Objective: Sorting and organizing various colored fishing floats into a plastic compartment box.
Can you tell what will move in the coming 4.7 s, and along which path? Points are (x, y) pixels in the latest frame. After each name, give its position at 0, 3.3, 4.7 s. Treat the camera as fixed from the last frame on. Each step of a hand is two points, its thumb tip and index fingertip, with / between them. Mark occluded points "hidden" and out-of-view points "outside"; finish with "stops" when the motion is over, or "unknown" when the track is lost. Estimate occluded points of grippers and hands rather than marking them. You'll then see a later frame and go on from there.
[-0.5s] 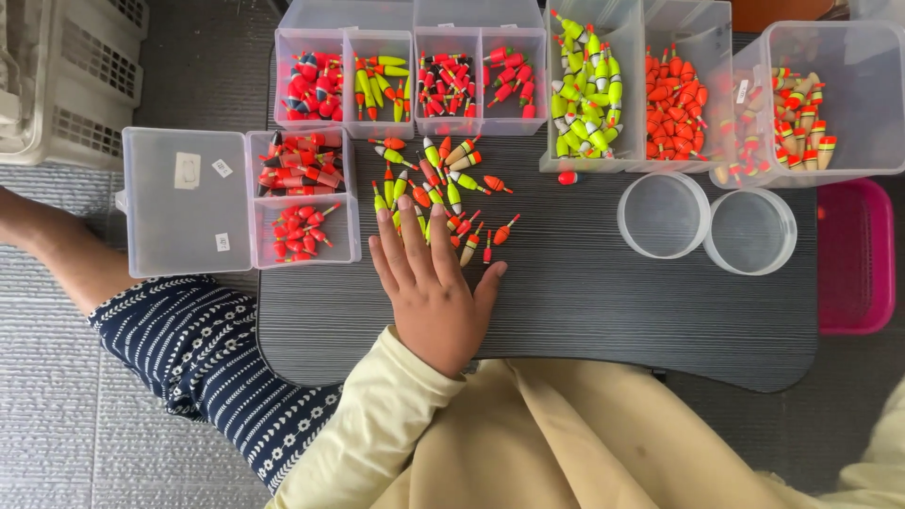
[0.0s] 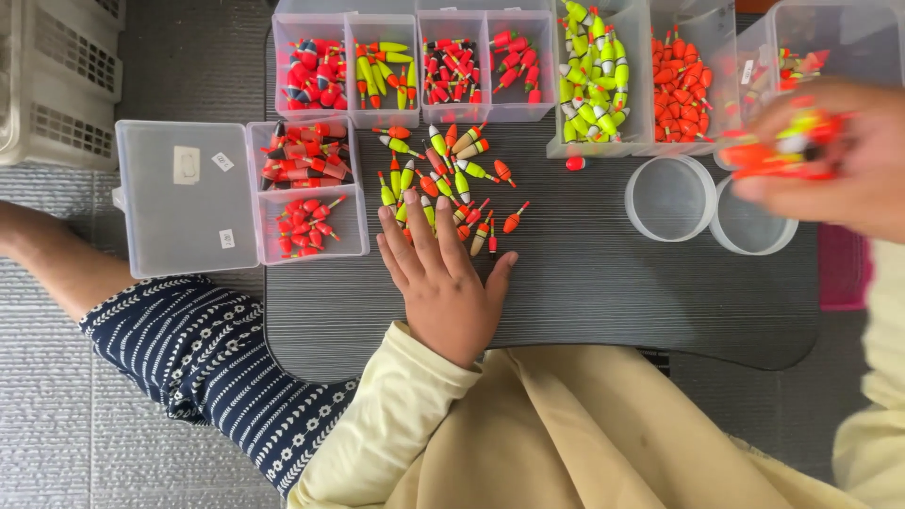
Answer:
left hand: (514, 249)/(443, 204) (533, 264)/(458, 201) (525, 253)/(468, 191)
right hand: (754, 198)/(755, 146) outside/(894, 175) (535, 233)/(533, 210)

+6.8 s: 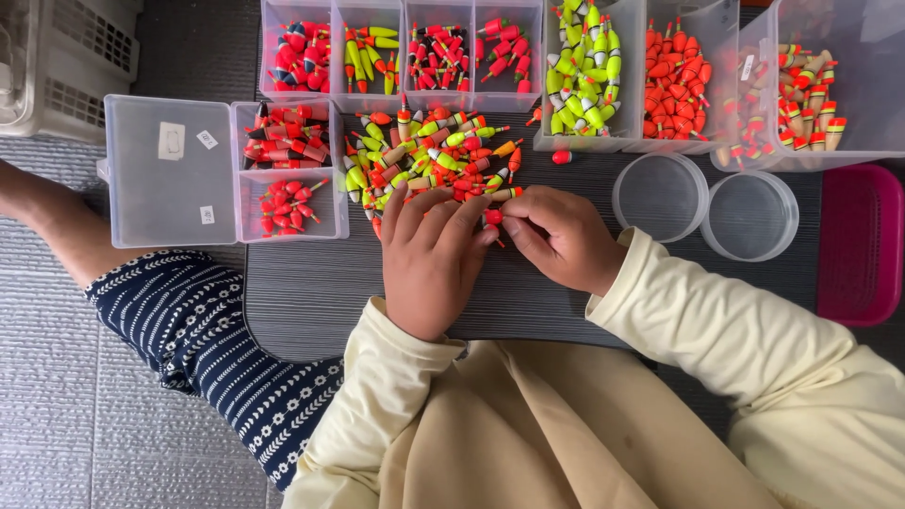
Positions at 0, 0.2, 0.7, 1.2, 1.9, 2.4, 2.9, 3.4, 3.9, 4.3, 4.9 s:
left hand: (497, 224)/(488, 194) (492, 221)/(487, 200) (493, 219)/(489, 199) (493, 219)/(489, 194) (389, 129)/(364, 76) (492, 224)/(481, 224) (497, 221)/(485, 208) (502, 225)/(489, 205) (500, 224)/(495, 201) (497, 223)/(489, 205) (497, 221)/(496, 200)
right hand: (512, 219)/(500, 217) (512, 219)/(498, 218) (511, 216)/(496, 213) (509, 215)/(494, 209) (506, 220)/(512, 203) (499, 234)/(500, 220) (507, 226)/(499, 221) stops

